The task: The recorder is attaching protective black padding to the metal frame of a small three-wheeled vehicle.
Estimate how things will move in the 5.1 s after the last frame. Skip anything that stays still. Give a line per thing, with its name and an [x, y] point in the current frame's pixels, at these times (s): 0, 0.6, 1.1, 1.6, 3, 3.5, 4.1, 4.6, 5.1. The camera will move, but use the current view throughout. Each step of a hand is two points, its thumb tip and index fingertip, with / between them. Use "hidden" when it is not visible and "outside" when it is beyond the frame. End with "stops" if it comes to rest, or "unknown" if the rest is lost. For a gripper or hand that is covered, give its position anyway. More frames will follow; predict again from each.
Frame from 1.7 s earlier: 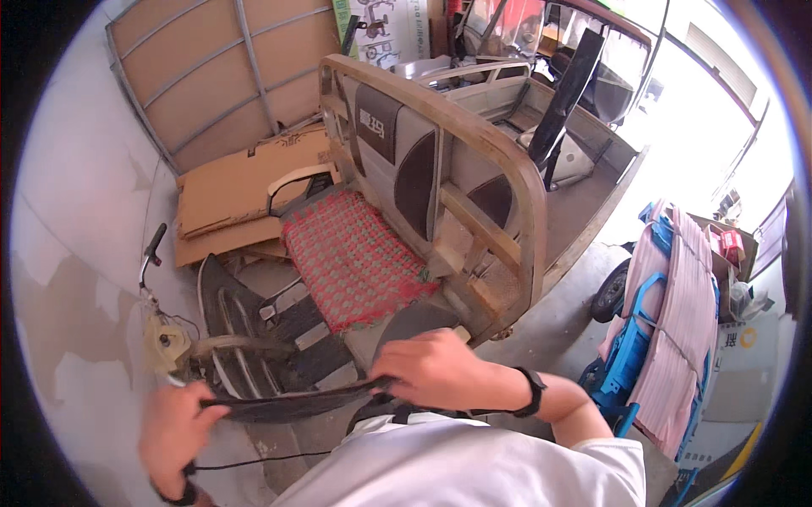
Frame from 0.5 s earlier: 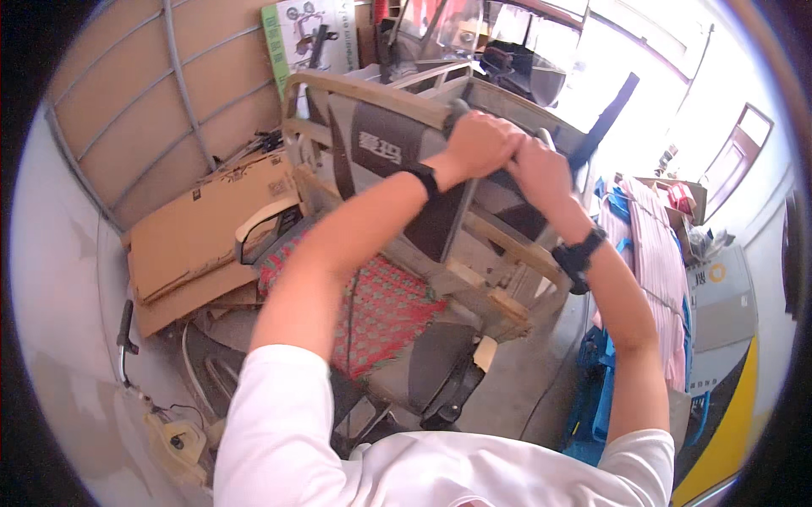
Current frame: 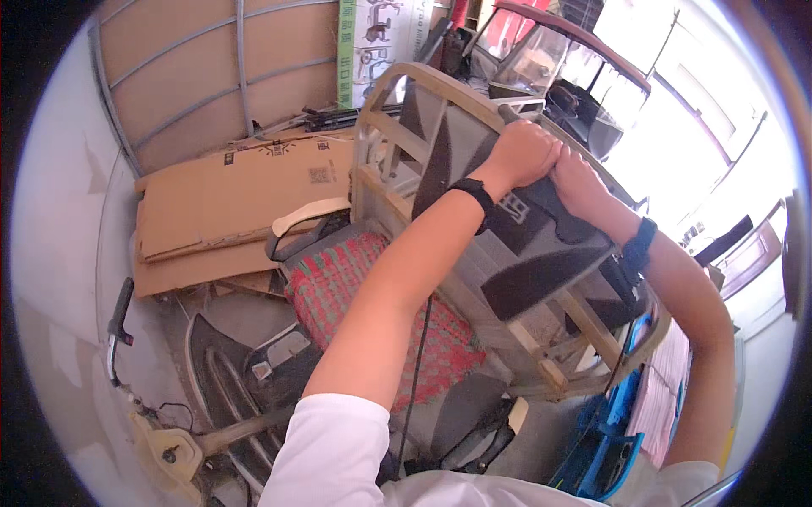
dark gray cloth: [558, 196] [442, 103] [404, 91] [543, 186] [493, 120] [512, 106] [427, 81] [537, 181] [594, 304]
left hand: [556, 151]/[544, 154] [421, 74]/[422, 73] [388, 65]/[389, 70] [561, 148]/[552, 143] [472, 74]/[469, 75] [389, 60]/[389, 60] [425, 80]/[421, 61] [549, 207]/[542, 173] [571, 334]/[571, 320]
right hand: [551, 170]/[562, 159] [423, 87]/[424, 83] [403, 78]/[415, 69] [555, 157]/[556, 142] [461, 93]/[458, 77] [395, 62]/[409, 58] [443, 88]/[446, 78] [570, 189]/[571, 158] [613, 310]/[606, 294]

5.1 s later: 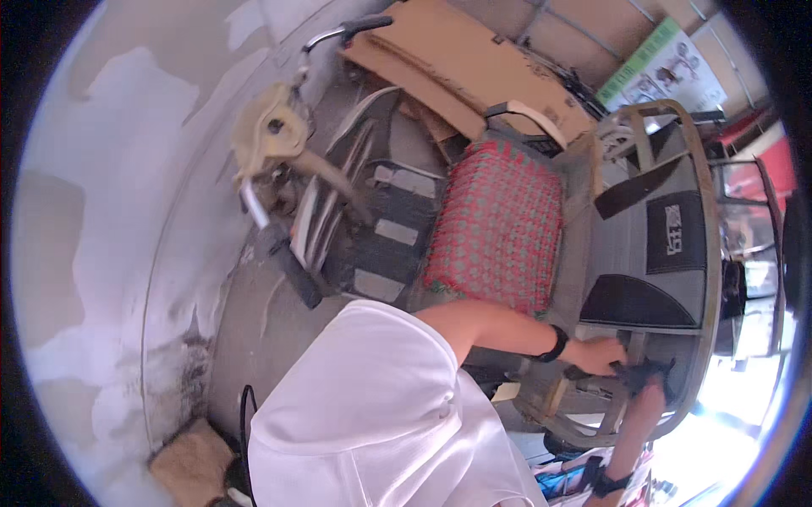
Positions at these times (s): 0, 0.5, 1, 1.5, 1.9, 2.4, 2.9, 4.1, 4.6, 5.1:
dark gray cloth: [642, 374] [476, 357] [350, 367] [286, 338] [264, 324] [235, 217] [270, 93] [257, 144] stops
left hand: [610, 376]/[618, 368] [452, 375]/[460, 350] [332, 369]/[347, 344] [272, 339]/[276, 325] [253, 338]/[242, 319] [212, 226]/[215, 212] [237, 110]/[242, 100] [247, 166]/[258, 140] [249, 161]/[261, 139] [248, 168]/[258, 143]
right hand: [646, 392]/[654, 378] [484, 369]/[494, 353] [362, 386]/[360, 359] [291, 361]/[290, 332] [285, 333]/[282, 310] [258, 204]/[272, 186] [327, 84]/[331, 77] [276, 159]/[258, 143] [270, 169]/[262, 152] [271, 166]/[267, 160]

